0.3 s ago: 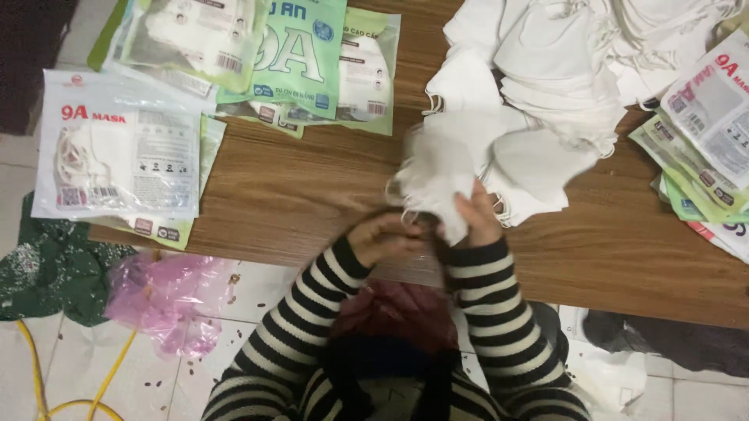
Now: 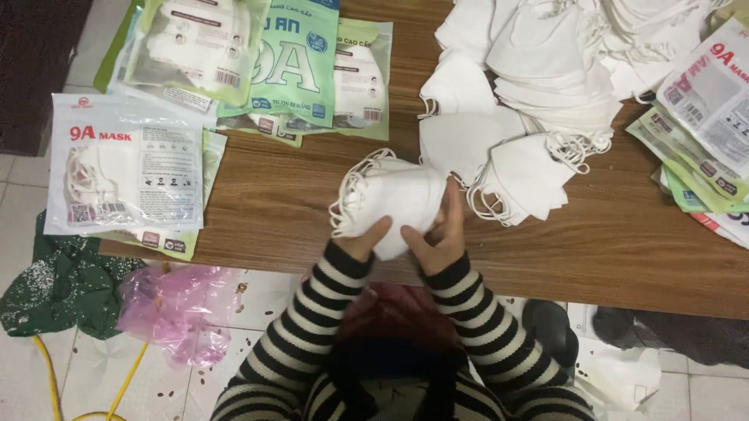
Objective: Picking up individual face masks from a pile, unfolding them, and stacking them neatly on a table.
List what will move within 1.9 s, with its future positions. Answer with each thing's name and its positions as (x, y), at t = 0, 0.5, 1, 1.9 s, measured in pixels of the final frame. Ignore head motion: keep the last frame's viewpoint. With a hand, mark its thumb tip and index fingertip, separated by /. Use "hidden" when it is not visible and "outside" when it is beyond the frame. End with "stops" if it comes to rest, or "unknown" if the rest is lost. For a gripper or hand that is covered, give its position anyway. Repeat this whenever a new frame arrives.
stack of white face masks: (392, 203) (384, 229) (388, 229) (389, 225)
left hand: (400, 222)/(376, 187) (380, 215)/(357, 199) (386, 221)/(366, 207) (385, 224)/(375, 212)
right hand: (405, 228)/(457, 180) (396, 248)/(416, 187) (394, 246)/(418, 187) (392, 229)/(397, 192)

